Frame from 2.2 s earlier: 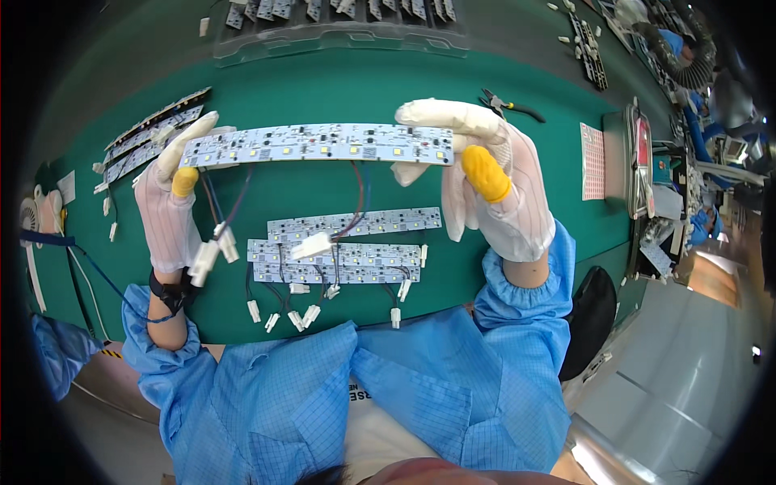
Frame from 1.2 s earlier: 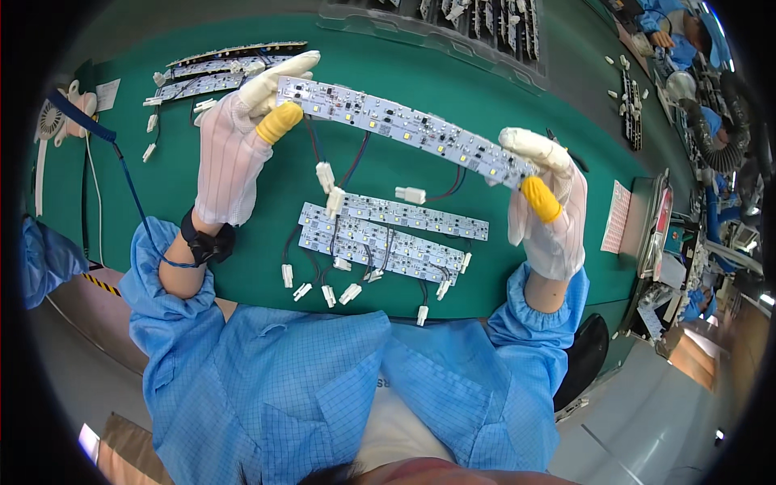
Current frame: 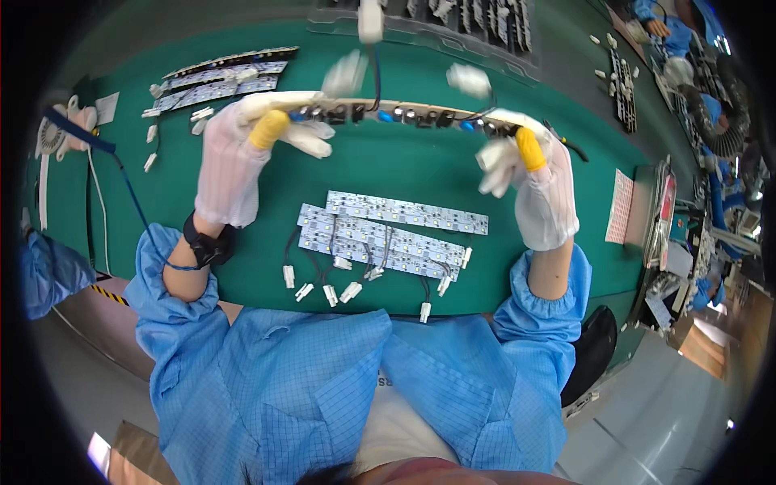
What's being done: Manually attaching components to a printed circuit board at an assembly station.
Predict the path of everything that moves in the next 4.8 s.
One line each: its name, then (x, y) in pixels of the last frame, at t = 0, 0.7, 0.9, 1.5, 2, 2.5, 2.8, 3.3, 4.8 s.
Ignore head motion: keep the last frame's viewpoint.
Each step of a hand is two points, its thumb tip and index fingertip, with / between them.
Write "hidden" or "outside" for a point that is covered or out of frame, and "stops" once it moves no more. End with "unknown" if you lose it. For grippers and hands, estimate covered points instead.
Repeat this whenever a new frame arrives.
white LED circuit board with wires: (400, 113) (395, 120) (389, 124) (202, 75) stops
bunch of LED circuit boards: (622, 87) (622, 87) (622, 87) (622, 87) (608, 58) (481, 110) (402, 152) (403, 180) (403, 180)
white LED circuit board with wires: hidden hidden hidden hidden hidden hidden (403, 117) (418, 123) (397, 132)
left hand: (287, 111)/(309, 97) (262, 99)/(304, 97) (260, 107)/(320, 84) (180, 71)/(205, 32) (319, 182)/(343, 163) (219, 128)/(242, 50) (199, 120)/(206, 48) (354, 204)/(374, 149) (298, 179)/(304, 103)
right hand: (543, 155)/(493, 114) (544, 146)/(496, 142) (516, 151)/(480, 116) (584, 82)/(625, 78) (599, 82)/(604, 67) (520, 140)/(507, 92) (470, 185)/(433, 137) (477, 148)/(476, 118) (553, 163)/(524, 109)

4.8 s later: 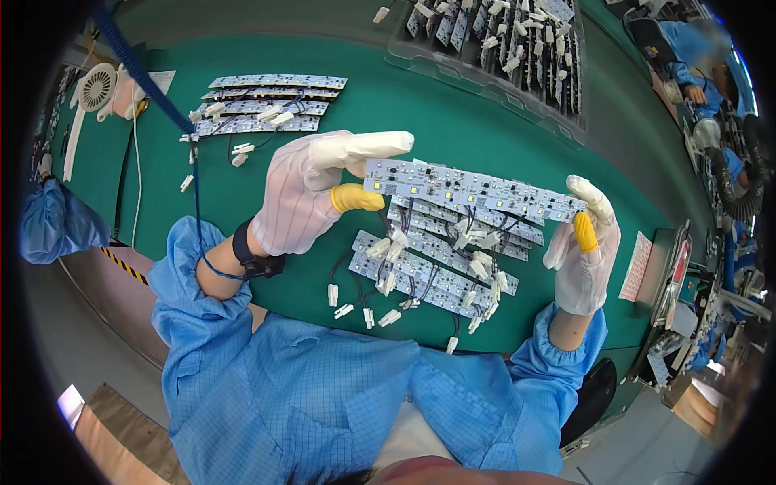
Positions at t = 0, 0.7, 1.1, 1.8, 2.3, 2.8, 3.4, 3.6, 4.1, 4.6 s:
left hand: (384, 215)/(389, 140) (385, 224)/(398, 153) (390, 232)/(379, 187) (371, 204)/(388, 147) (380, 227)/(392, 153) (371, 219)/(379, 163) (376, 205)/(391, 150) (371, 205)/(388, 148) (415, 217)/(416, 173) (416, 219)/(416, 171)
right hand: (594, 234)/(573, 176) (585, 229)/(559, 182) (581, 214)/(557, 181) (601, 253)/(570, 188) (596, 238)/(571, 186) (595, 257)/(567, 189) (596, 246)/(568, 203) (590, 232)/(569, 198) (584, 215)/(558, 178) (576, 197)/(558, 170)

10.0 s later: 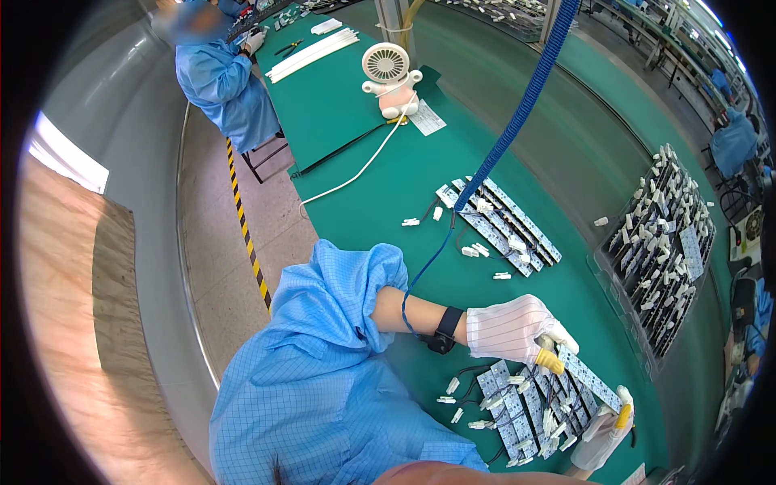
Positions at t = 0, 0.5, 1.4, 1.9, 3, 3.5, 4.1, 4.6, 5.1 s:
white LED circuit board with wires: (590, 380) (590, 378) (590, 370) (601, 366) (594, 371) (587, 375) (580, 361) (584, 365) (594, 371)
left hand: (553, 375)/(569, 346) (555, 373)/(571, 349) (555, 349)/(578, 324) (587, 343)/(604, 299) (560, 340)/(574, 313) (552, 356)/(569, 322) (543, 326)/(557, 297) (551, 328)/(566, 304) (562, 342)/(570, 305)

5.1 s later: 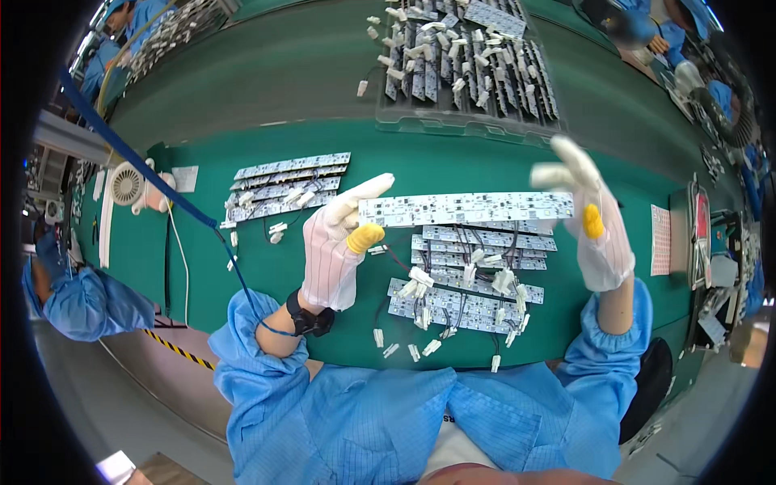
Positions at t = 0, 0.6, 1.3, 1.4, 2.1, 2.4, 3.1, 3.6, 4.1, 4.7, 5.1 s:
white LED circuit board with wires: (467, 209) (482, 221) (475, 224) (474, 223) (472, 222) (465, 224) (459, 226) (461, 217) (450, 219) (465, 215) (464, 217)
left hand: (385, 228)/(381, 183) (403, 254)/(395, 194) (394, 248)/(387, 192) (392, 243)/(391, 195) (392, 240)/(388, 196) (379, 234)/(371, 185) (371, 224)/(362, 181) (376, 201)/(370, 173) (369, 226)/(363, 177) (388, 205)/(368, 168) (392, 240)/(387, 189)
right hand: (596, 212)/(576, 137) (586, 209)/(561, 182) (588, 221)/(564, 191) (591, 223)/(565, 192) (590, 216)/(562, 193) (580, 228)/(560, 200) (574, 231)/(555, 205) (580, 238)/(548, 206) (567, 225)/(545, 200) (569, 233)/(549, 200) (573, 215)/(547, 191)

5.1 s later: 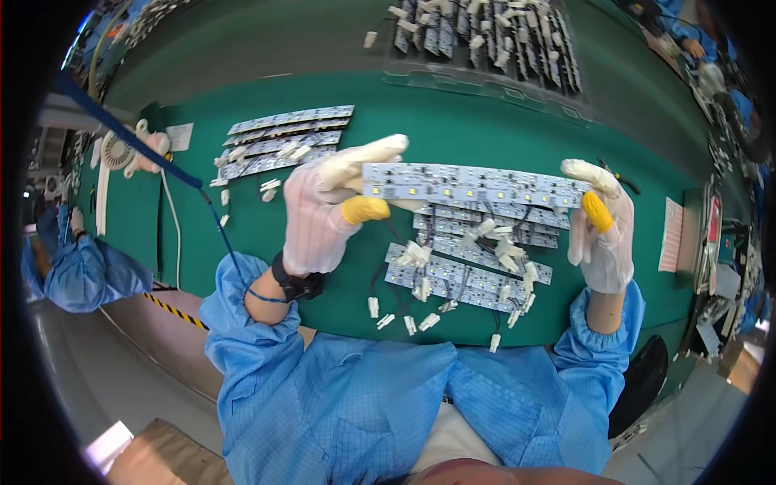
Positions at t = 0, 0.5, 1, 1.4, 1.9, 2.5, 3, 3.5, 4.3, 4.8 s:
white LED circuit board with wires: (475, 184) (472, 179) (467, 172) (471, 173) (470, 164) (283, 104) (293, 103) stops
white LED circuit board with wires: hidden hidden (497, 189) (497, 189) (497, 189) (497, 189) (497, 189) (495, 183) (510, 159) (543, 156)
left hand: (392, 205)/(392, 146) (385, 152)/(378, 119) (383, 182)/(392, 148) (366, 171)/(383, 136) (358, 143)/(413, 132) (230, 104)/(232, 87) (433, 194)/(446, 169) (423, 181)/(435, 166) (441, 199)/(438, 131) (365, 172)/(417, 131)
right hand: (596, 199)/(569, 168) (596, 228)/(561, 180) (602, 202)/(558, 162) (587, 211)/(559, 189) (594, 199)/(559, 170) (595, 200)/(565, 151) (553, 220)/(549, 170) (559, 215)/(550, 174) (610, 199)/(590, 152) (627, 213)/(606, 161)

